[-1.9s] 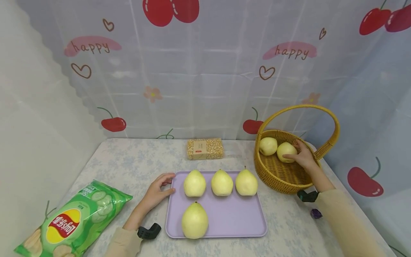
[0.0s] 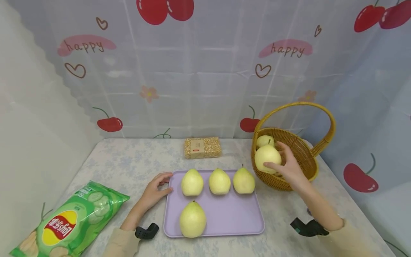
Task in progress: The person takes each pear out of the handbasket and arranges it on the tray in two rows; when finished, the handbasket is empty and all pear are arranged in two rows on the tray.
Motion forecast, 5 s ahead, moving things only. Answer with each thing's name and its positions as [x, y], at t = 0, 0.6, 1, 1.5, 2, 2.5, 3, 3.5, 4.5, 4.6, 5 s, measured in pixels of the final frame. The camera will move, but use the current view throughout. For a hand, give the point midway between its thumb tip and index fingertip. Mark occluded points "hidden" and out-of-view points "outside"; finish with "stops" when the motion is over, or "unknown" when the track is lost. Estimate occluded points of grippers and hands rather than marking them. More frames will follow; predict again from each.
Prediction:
pale yellow pear: [268, 158] [230, 204] [224, 216] stops
right hand: [274, 151] [232, 197] [224, 209] [223, 210] [224, 208] [227, 204] [253, 165] [285, 130] [281, 126] stops

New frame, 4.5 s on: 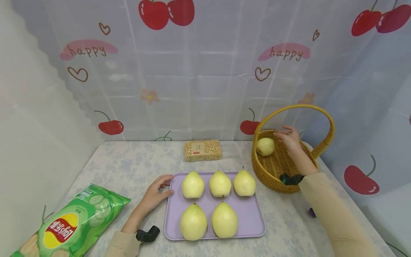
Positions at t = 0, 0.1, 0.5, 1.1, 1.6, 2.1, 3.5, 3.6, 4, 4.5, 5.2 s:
pale yellow pear: [265, 147] [265, 147] [265, 147] [265, 147] [265, 147] [265, 146] [279, 141] [279, 144] [270, 169] [255, 212] [251, 216]
right hand: [281, 129] [281, 129] [279, 128] [277, 130] [273, 134] [266, 139] [283, 131] [283, 134] [272, 162] [256, 205] [251, 211]

